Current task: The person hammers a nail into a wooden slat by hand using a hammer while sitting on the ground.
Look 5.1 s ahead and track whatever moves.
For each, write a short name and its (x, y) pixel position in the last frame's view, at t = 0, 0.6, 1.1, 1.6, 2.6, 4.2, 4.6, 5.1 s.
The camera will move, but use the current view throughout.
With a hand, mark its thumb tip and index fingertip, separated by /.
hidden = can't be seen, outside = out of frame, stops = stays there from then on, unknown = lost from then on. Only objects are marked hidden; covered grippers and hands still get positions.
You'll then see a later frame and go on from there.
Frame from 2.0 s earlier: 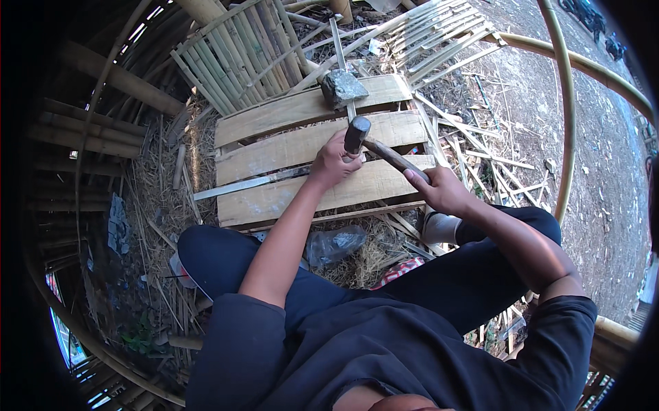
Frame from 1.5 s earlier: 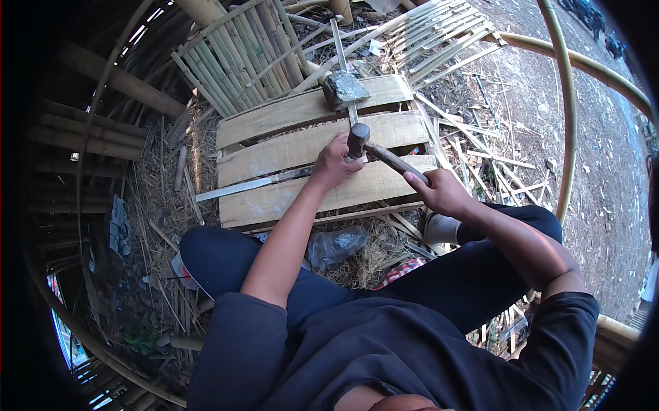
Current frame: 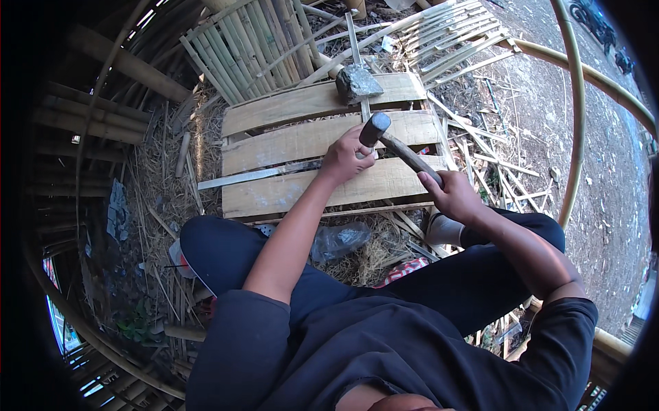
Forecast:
left hand: (368, 158)/(370, 145) (371, 158)/(374, 135) (371, 156)/(374, 130) (368, 155)/(372, 145) (371, 157)/(369, 151) (371, 157)/(369, 153) (369, 155)/(372, 144) (370, 157)/(375, 132)

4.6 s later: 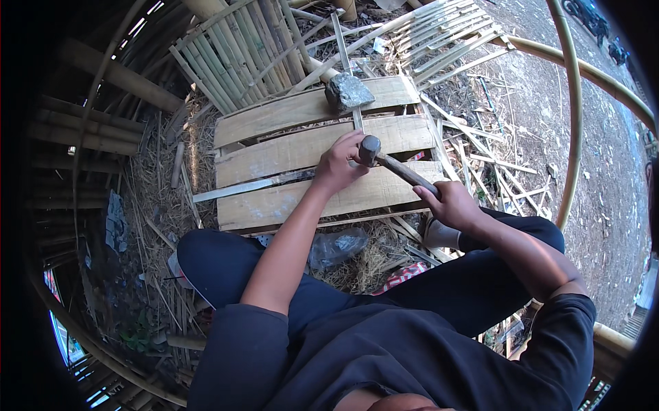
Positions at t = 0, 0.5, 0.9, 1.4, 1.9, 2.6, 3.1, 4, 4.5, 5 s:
hammer with wooden handle: (396, 166) (392, 165) (410, 146) (389, 151) (391, 151) (404, 147) (405, 145) (405, 145) (398, 151) (401, 157)
left hand: (365, 162)/(368, 150) (366, 164)/(370, 139) (368, 161)/(359, 162) (368, 160)/(355, 142) (356, 155)/(349, 136) (354, 167)/(351, 156) stops
right hand: (417, 190)/(438, 205) (413, 189)/(436, 202) (425, 166)/(446, 198) (403, 166)/(431, 188) (402, 168)/(426, 181) (410, 158)/(439, 183) (411, 155)/(444, 182) (410, 156)/(443, 183) (412, 166)/(439, 176) (418, 168)/(445, 192)

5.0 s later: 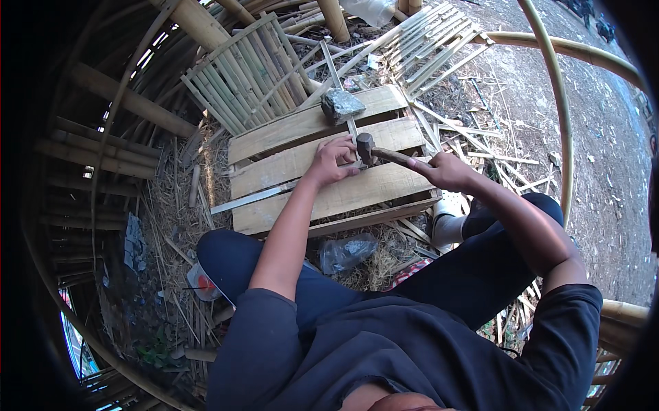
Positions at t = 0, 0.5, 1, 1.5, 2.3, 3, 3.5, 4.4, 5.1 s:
hammer with wooden handle: (392, 156) (397, 162) (394, 161) (396, 155) (389, 157) (399, 149) (396, 154) (385, 170) (391, 171)
left hand: (357, 174)/(348, 164) (357, 172)/(350, 165) (356, 169)/(358, 137) (354, 175)/(359, 137) (353, 176)/(355, 129) (352, 174)/(357, 151) (354, 176)/(359, 141) stops
right hand: (408, 163)/(439, 185) (411, 170)/(435, 192) (408, 172)/(434, 190) (413, 163)/(442, 189) (405, 173)/(431, 189) (410, 171)/(430, 194) (411, 181)/(426, 214) (395, 194)/(406, 218) (393, 203)/(402, 221)

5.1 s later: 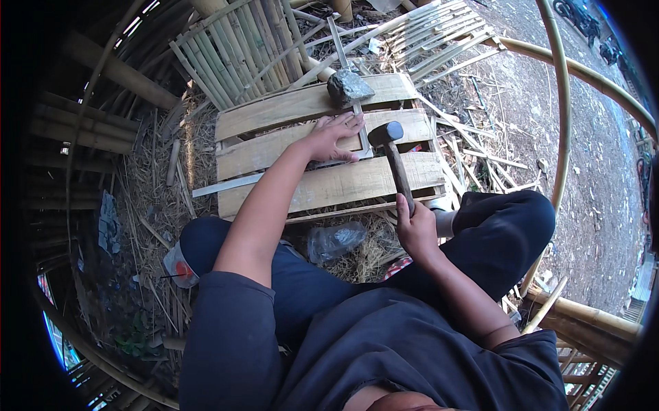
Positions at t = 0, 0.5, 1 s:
right hand: (397, 197)/(403, 215) (400, 194)/(403, 217) (406, 187)/(402, 220)

